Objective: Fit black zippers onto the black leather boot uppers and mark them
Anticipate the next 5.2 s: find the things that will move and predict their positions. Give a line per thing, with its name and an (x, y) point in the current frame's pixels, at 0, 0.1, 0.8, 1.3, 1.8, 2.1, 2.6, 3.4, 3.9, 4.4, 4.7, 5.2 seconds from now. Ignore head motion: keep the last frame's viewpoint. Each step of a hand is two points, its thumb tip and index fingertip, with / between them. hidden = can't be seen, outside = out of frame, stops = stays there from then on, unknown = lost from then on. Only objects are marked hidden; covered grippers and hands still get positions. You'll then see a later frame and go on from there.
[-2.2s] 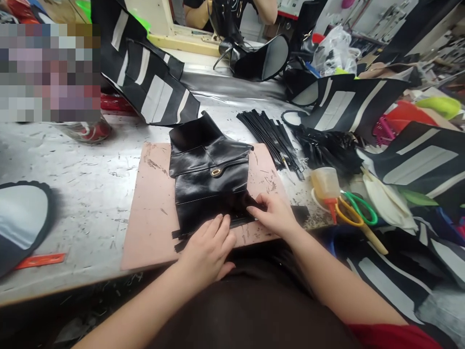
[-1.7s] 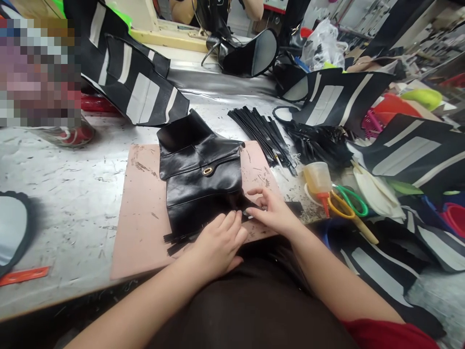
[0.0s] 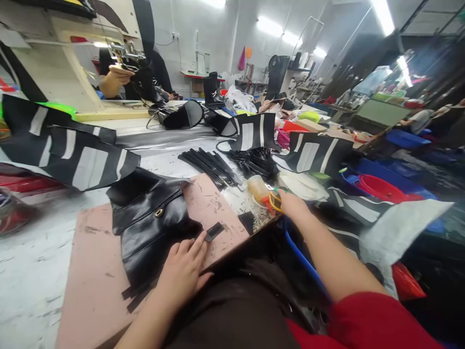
black zipper: (205, 238) (207, 238) (207, 241) (206, 242) (149, 292) (148, 290) (145, 293) (140, 295) (136, 305) (163, 288) (163, 289) (153, 294)
scissors with yellow and green handles: (274, 199) (275, 202) (238, 266) (236, 267) (273, 238) (270, 245) (226, 202) (218, 200) (218, 200) (218, 207) (240, 196) (244, 194)
glue bottle with red nozzle: (259, 191) (259, 191) (259, 191) (259, 191) (259, 191) (259, 191) (259, 191) (283, 177) (276, 188) stops
left hand: (210, 269)/(208, 243) (211, 271)/(208, 244) (212, 272)/(206, 245) (212, 272)/(207, 245) (209, 266)/(206, 243) (207, 265)/(206, 240) (204, 267)/(209, 242) (204, 263)/(209, 240) (203, 258)/(203, 250) (205, 261)/(207, 261) (205, 256)/(207, 260) (205, 249)/(205, 250)
right hand: (283, 203)/(278, 193) (287, 205)/(280, 192) (225, 266)/(225, 266) (220, 269)/(226, 274) (261, 236)/(260, 233) (267, 253)/(267, 230) (225, 206)/(224, 197) (269, 184)/(264, 184) (213, 246)/(215, 248) (227, 211)/(222, 201) (248, 198)/(242, 197) (214, 241)/(208, 249)

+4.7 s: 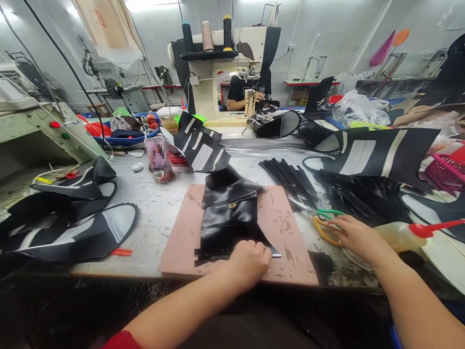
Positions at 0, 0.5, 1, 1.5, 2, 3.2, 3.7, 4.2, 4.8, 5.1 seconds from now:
black leather boot upper with gold buckle: (230, 211) (232, 209) (234, 208) (234, 208) (235, 209) (227, 227) (229, 222) (243, 241) (223, 223) (242, 247)
scissors with yellow and green handles: (322, 219) (329, 225) stops
left hand: (260, 256)/(260, 261) (264, 250)/(263, 252) (268, 254)/(267, 258) (266, 256)/(268, 258) (266, 258)/(267, 261) (202, 255)/(203, 252) (209, 252)/(206, 260) (192, 211)/(193, 214) (194, 218)/(195, 217) (205, 229)/(204, 231)
right hand: (333, 227)/(323, 222) (275, 250)/(266, 252) (273, 257)/(270, 259) (276, 258)/(274, 261) (290, 259)/(295, 262) (282, 213)/(282, 216) (264, 249)/(257, 247) (259, 262)/(246, 257) (243, 228)/(232, 221) (268, 249)/(255, 259)

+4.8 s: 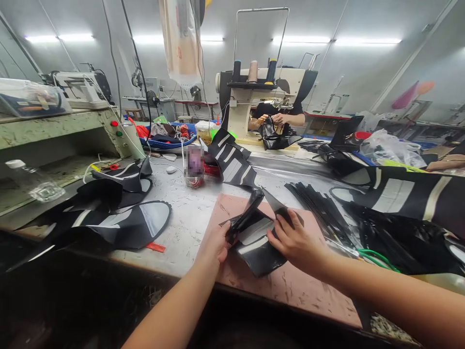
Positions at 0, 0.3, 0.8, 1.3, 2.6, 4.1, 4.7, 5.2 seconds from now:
black leather boot upper with gold buckle: (260, 233) (284, 260) (275, 266) (283, 260) (282, 263) (280, 264) stops
black zipper: hidden hidden (271, 247) hidden (254, 268) (255, 267) (257, 267) (262, 264)
left hand: (230, 222)/(232, 222) (243, 235)/(242, 237) (257, 239)/(254, 244) (253, 253)/(243, 251) (244, 275)/(244, 283) (243, 287)/(248, 286) (255, 302)/(257, 271) (252, 285)/(257, 274)
right hand: (281, 241)/(269, 232) (314, 266)/(295, 275) (293, 301)/(277, 298) (270, 281)/(273, 283) (260, 274)/(265, 281) (267, 272)/(271, 277) (264, 265)/(271, 270) (275, 269)/(280, 271)

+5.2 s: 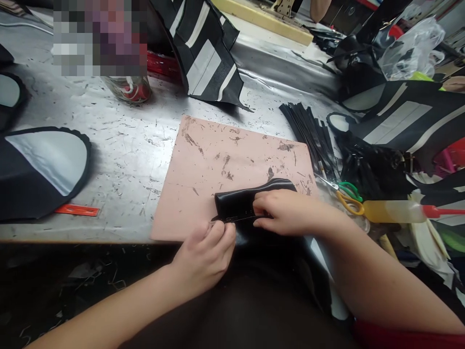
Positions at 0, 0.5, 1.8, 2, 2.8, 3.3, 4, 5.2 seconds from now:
black leather boot upper with gold buckle: (262, 219) (264, 219) (262, 214) (262, 214) (264, 216) (259, 213) (263, 212) (279, 219)
black zipper: (240, 218) (242, 217) (246, 212) (247, 210) (251, 211) (246, 214) (244, 213) (259, 210)
left hand: (227, 244)/(234, 230) (226, 250)/(244, 234) (234, 244)/(240, 239) (238, 246)/(242, 238) (259, 237)/(263, 224) (268, 239)/(283, 224) (262, 238)/(281, 223) (265, 246)/(268, 232)
right hand: (256, 223)/(262, 223) (257, 216)/(259, 222) (269, 218)/(277, 225) (270, 217)/(279, 225) (294, 215)/(305, 219) (289, 213)/(297, 218) (304, 211)/(314, 216) (324, 173)/(324, 174)

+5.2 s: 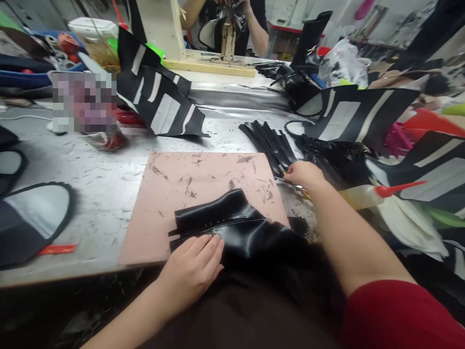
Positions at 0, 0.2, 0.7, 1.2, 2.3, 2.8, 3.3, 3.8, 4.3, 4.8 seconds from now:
white and yellow marking pen: (288, 172) (299, 171) (231, 237) (224, 239) (221, 243) (228, 240) stops
left hand: (220, 259)/(224, 245) (209, 262)/(221, 248) (206, 267)/(220, 246) stops
right hand: (286, 179)/(287, 179) (307, 160)/(308, 161) (219, 232)/(215, 232) (215, 235)/(212, 237) (214, 238)/(211, 243) (220, 234)/(216, 235) (219, 235)/(214, 237) stops

